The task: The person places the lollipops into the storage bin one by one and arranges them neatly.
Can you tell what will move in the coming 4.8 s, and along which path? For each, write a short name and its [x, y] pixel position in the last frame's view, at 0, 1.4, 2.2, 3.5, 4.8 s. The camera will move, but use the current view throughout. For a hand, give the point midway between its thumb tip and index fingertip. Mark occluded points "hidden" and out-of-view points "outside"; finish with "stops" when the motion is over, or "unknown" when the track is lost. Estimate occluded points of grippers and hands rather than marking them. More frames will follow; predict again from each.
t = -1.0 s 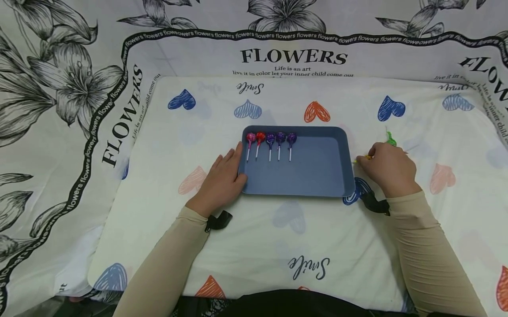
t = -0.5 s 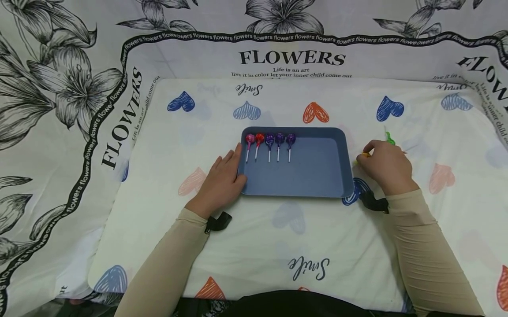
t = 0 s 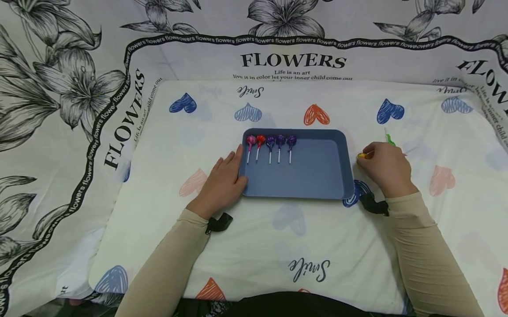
yellow lollipop: [362, 156] [357, 143] [341, 141] [311, 141] [300, 142]
right hand: [360, 157] [354, 143] [337, 137] [307, 139] [298, 141]

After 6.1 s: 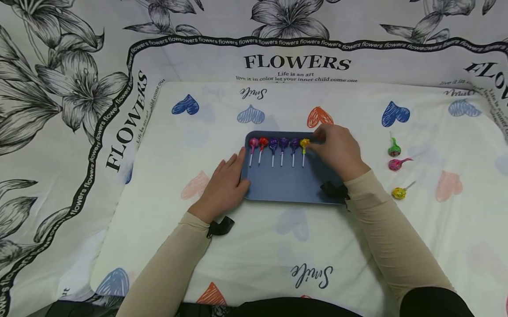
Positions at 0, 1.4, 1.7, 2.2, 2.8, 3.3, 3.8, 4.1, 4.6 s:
yellow lollipop: [401, 192] hidden hidden hidden hidden [405, 198] [406, 199] [402, 193] [393, 183]
right hand: [306, 143] [336, 144] [344, 147] [360, 153] [384, 170] [391, 195] [398, 200] [395, 192] [387, 182]

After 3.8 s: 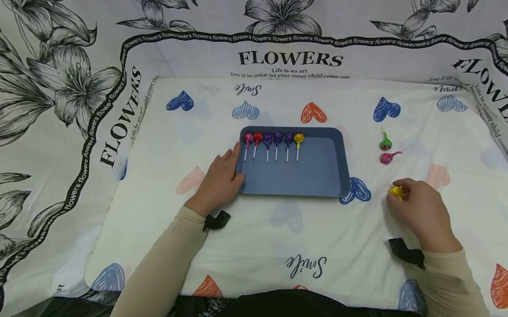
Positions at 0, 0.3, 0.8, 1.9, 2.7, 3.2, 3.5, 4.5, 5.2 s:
yellow lollipop: [396, 191] [392, 185] [384, 176] [353, 156] [333, 147] [333, 141] [323, 138] [309, 140] [309, 141]
right hand: [389, 192] [385, 185] [378, 175] [349, 153] [330, 147] [330, 141] [319, 137] [305, 139] [305, 141]

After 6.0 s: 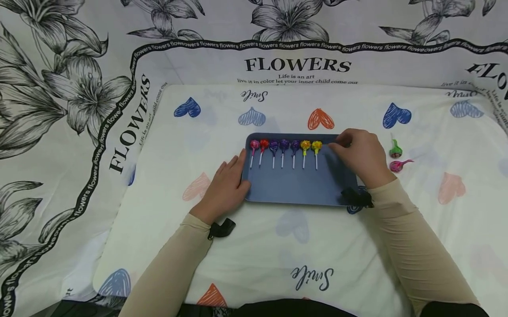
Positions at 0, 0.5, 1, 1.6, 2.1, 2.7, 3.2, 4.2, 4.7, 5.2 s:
pink lollipop: [398, 166] [398, 166] [398, 166] [398, 166] [398, 166] [402, 167] [390, 162] [369, 143] [345, 140] [332, 141]
right hand: [329, 144] [341, 146] [358, 149] [376, 157] [394, 165] [395, 168] [385, 164] [364, 143] [341, 138] [328, 142]

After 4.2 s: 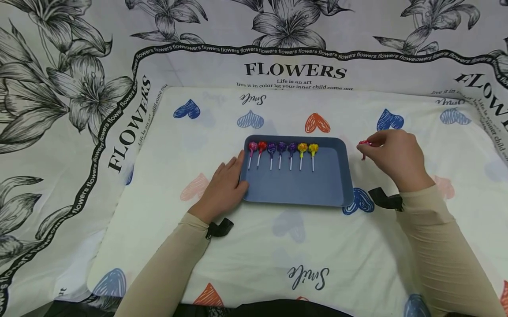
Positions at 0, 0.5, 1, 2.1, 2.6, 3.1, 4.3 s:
pink lollipop: [364, 145] [341, 142] [329, 144] [321, 150] stops
right hand: [359, 146] [337, 141] [324, 144] [321, 152] [332, 149] [343, 149] [372, 155]

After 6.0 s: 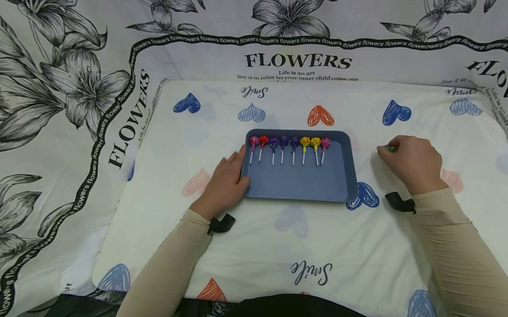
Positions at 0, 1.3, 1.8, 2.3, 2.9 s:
green lollipop: [390, 149] [360, 145] [347, 144] [338, 144] [333, 146]
right hand: [383, 148] [359, 136] [346, 134] [337, 137] [333, 142]

